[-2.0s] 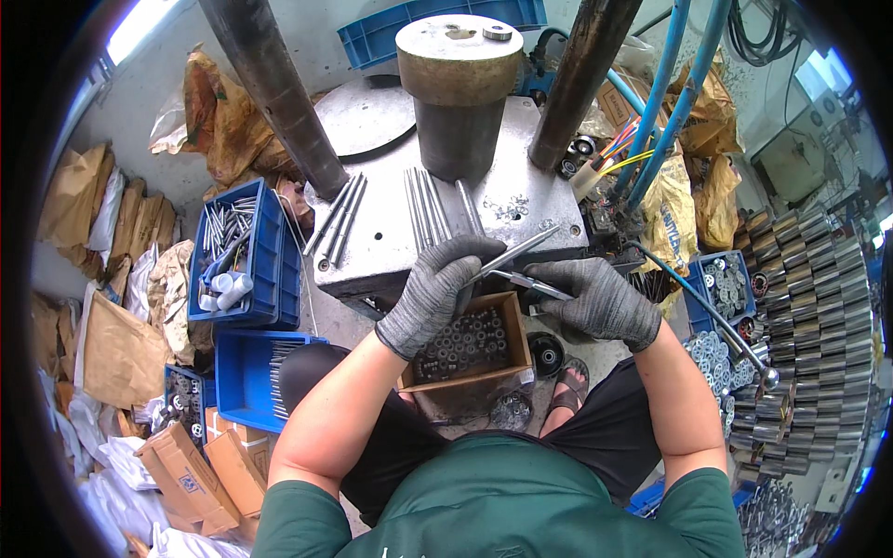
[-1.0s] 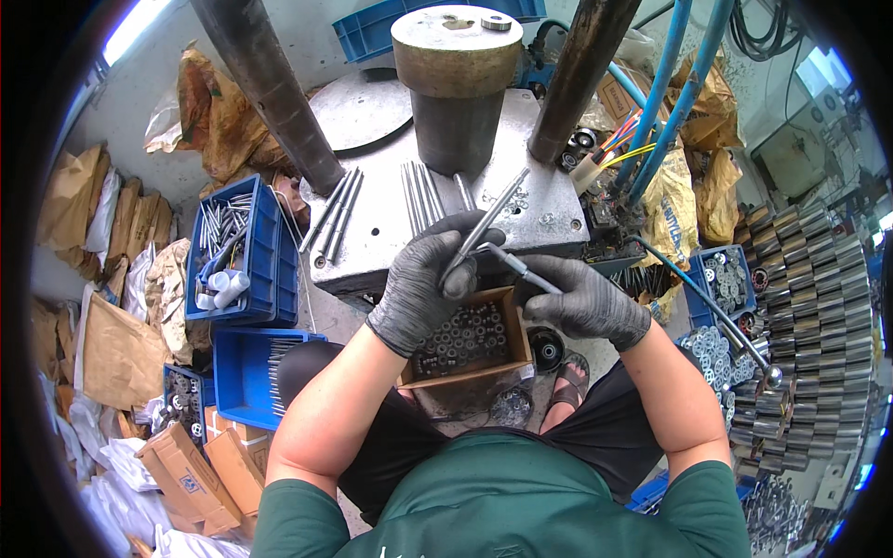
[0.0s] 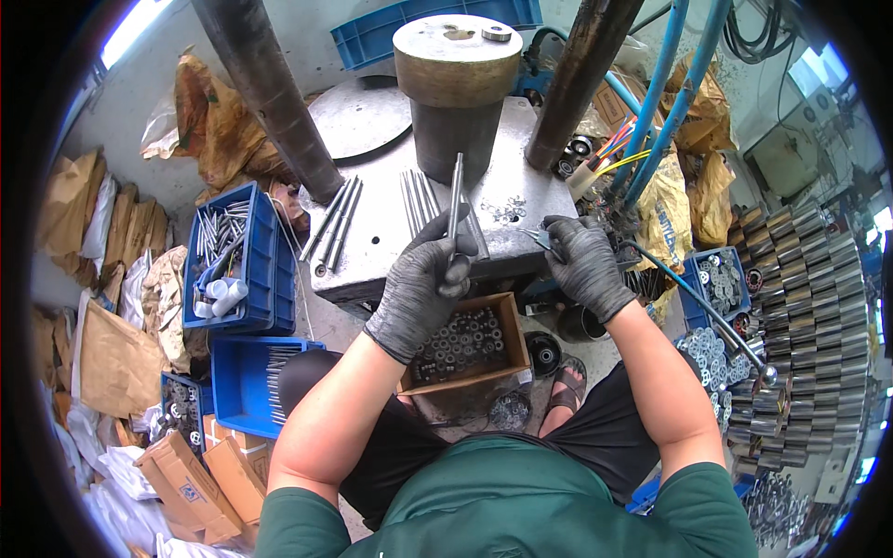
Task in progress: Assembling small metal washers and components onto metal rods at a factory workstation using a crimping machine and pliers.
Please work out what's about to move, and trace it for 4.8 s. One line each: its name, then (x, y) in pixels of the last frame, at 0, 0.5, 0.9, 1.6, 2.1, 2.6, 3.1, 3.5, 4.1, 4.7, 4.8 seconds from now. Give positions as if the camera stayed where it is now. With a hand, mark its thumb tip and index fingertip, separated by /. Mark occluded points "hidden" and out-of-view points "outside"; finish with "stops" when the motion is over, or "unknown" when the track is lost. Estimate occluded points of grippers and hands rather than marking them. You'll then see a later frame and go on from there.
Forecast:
steel rod: (455, 213) (445, 211) (462, 221) (493, 233) (493, 232) (491, 246) (455, 230) (459, 229) (470, 237) stops
metal pliers: (550, 247) (548, 222) (565, 193) (548, 232) (539, 239) (526, 248) (522, 241) (530, 209) (519, 227) (521, 234) (523, 234)
left hand: (450, 244)/(460, 211) (451, 250)/(458, 220) (471, 251)/(475, 234) (505, 258)/(505, 259) (507, 262)/(503, 250) (498, 261)/(494, 252) (476, 245)/(475, 246) (473, 240)/(475, 244) (482, 246)/(487, 254) stops
right hand: (555, 252)/(551, 226) (545, 226)/(552, 220) (540, 207)/(549, 202) (519, 259)/(527, 250) (513, 267)/(522, 251) (511, 270)/(518, 253) (514, 254)/(522, 244) (535, 218)/(539, 211) (503, 250)/(509, 234) (506, 258)/(508, 243) (509, 260)/(510, 244)

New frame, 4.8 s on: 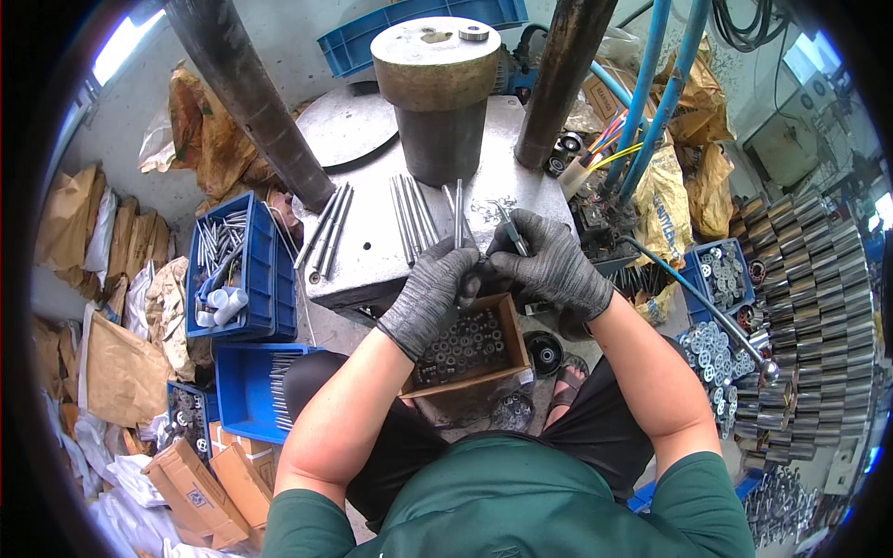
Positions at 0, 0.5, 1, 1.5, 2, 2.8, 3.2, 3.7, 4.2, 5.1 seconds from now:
steel rod: (458, 237) (465, 235) (423, 238) (432, 232) (439, 232) (451, 220) (475, 238) (502, 266) (493, 280) (346, 219)
metal pliers: (513, 234) (531, 209) (573, 205) (510, 259) (513, 264) (536, 252) (555, 235) (550, 273) (535, 286) (585, 223)
left hand: (472, 249)/(477, 252) (477, 253)/(479, 256) (462, 248)/(466, 249) (457, 252)/(457, 252) (459, 252)/(457, 250) (455, 244)/(461, 231) (460, 256)/(468, 232) (473, 276)/(487, 253) (478, 269)/(495, 272) (360, 236)/(360, 221)
right hand: (500, 261)/(501, 245) (519, 227)/(525, 213) (550, 218)/(556, 184) (541, 271)/(522, 245) (541, 276)/(519, 249) (551, 269)/(534, 235) (558, 265)/(556, 223) (564, 293)/(544, 260) (557, 304)/(531, 271) (574, 256)/(570, 234)

